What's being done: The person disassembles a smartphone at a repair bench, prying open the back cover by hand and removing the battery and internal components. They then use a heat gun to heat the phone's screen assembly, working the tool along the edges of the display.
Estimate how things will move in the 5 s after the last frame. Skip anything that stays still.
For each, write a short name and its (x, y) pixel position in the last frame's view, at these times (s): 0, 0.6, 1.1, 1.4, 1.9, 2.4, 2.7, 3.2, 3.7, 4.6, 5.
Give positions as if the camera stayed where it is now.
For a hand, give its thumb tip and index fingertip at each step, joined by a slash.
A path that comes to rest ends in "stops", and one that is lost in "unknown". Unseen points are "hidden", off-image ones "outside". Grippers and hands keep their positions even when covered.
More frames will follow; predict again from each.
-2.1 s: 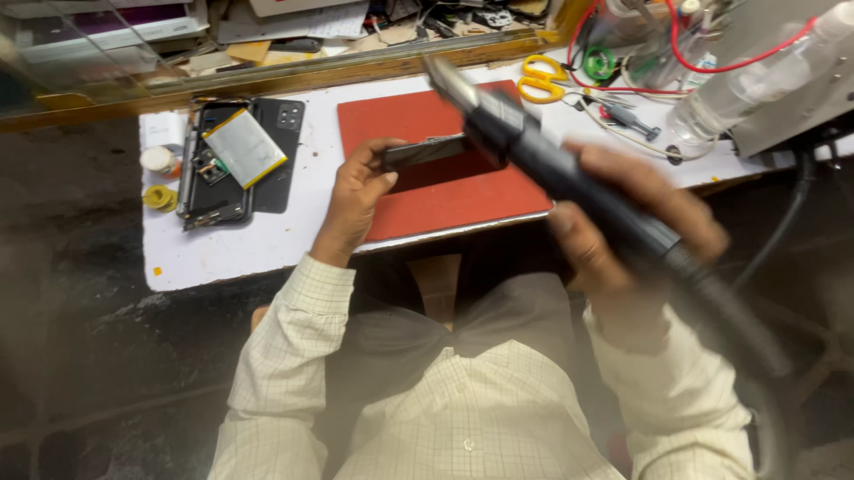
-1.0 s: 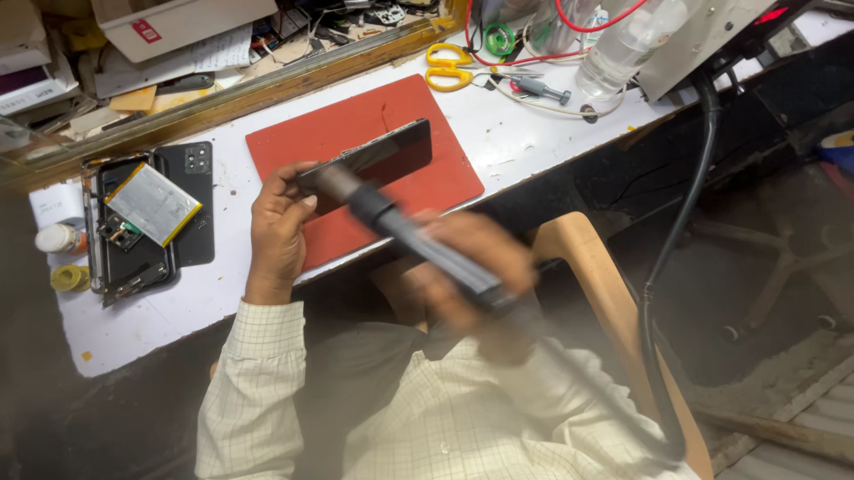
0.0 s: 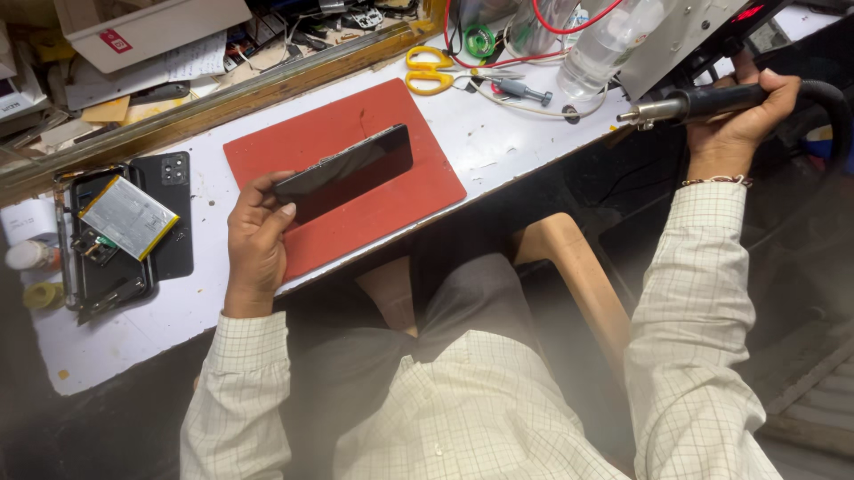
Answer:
black heat gun: (714, 101) (712, 104) (635, 129) (450, 251) (390, 266) (387, 259) (393, 254) (407, 249) (421, 238) (436, 227) (443, 223)
black phone screen assembly: (344, 173) (345, 172) (352, 172) (358, 170) stops
left hand: (292, 209)/(288, 176) (293, 208)/(288, 175) (289, 205)/(296, 172) (262, 193)/(299, 168) (256, 188)/(299, 161) (253, 190)/(289, 157) (291, 191)/(296, 157) (307, 189)/(304, 164) (307, 192)/(310, 171) (308, 203)/(309, 171) (306, 204)/(308, 171)
right hand: (789, 48)/(749, 62) (788, 56)/(749, 50) (724, 137)/(692, 124) (458, 285)/(466, 238) (397, 295)/(396, 251) (395, 292)/(398, 245) (401, 286)/(406, 241) (413, 280)/(418, 237) (425, 268)/(432, 226) (441, 257)/(448, 215) (448, 254)/(455, 212)

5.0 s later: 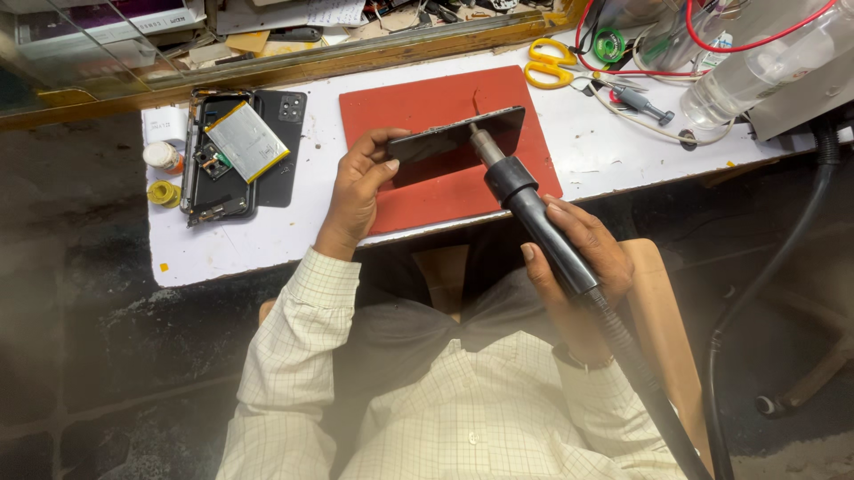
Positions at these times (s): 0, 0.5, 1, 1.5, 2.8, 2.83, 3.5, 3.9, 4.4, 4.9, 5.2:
black heat gun: (532, 213) (543, 210) (555, 206) (569, 202) (569, 214) (569, 214) (566, 220) (558, 225) (545, 229) (527, 233) (519, 235)
right hand: (527, 245)/(549, 206) (538, 240)/(561, 202) (551, 234)/(576, 198) (563, 228)/(589, 192) (565, 238)/(587, 203) (564, 239)/(587, 204) (562, 244)/(584, 210) (555, 250)/(575, 215) (543, 256)/(559, 221) (526, 259)/(541, 225) (517, 263)/(533, 228)

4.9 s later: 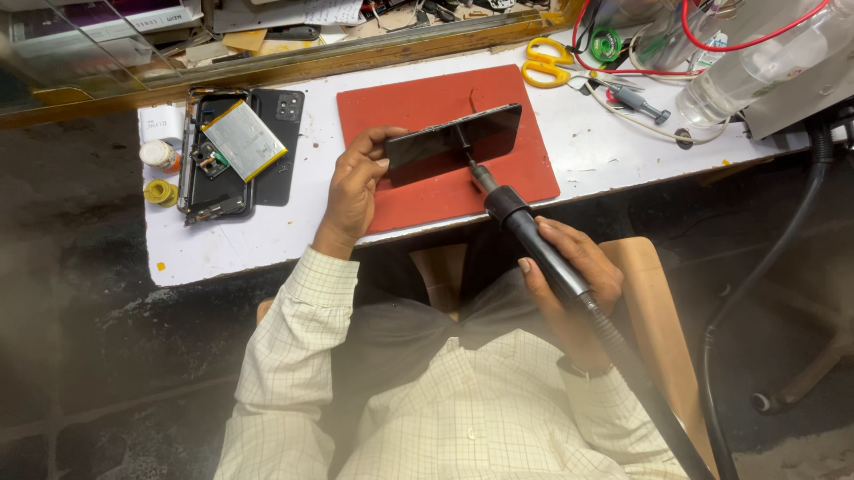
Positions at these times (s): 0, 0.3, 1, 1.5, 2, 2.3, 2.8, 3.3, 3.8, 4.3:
black heat gun: (526, 231) (517, 233) (497, 239) (484, 243) (465, 249) (457, 249) (458, 244) (466, 238) (460, 234) (465, 230)
left hand: (381, 164)/(403, 131) (381, 165)/(403, 132) (380, 163)/(402, 131) (380, 162)/(402, 132) (375, 157)/(400, 132) (370, 151)/(400, 131) (369, 151)/(401, 130) (366, 149)/(398, 127) (360, 147)/(388, 118) (361, 147)/(388, 116)
right hand: (525, 257)/(540, 223) (515, 261)/(531, 226) (496, 267)/(511, 232) (482, 273)/(497, 235) (465, 279)/(478, 239) (459, 281)/(470, 240) (459, 277)/(471, 237) (467, 271)/(480, 228) stops

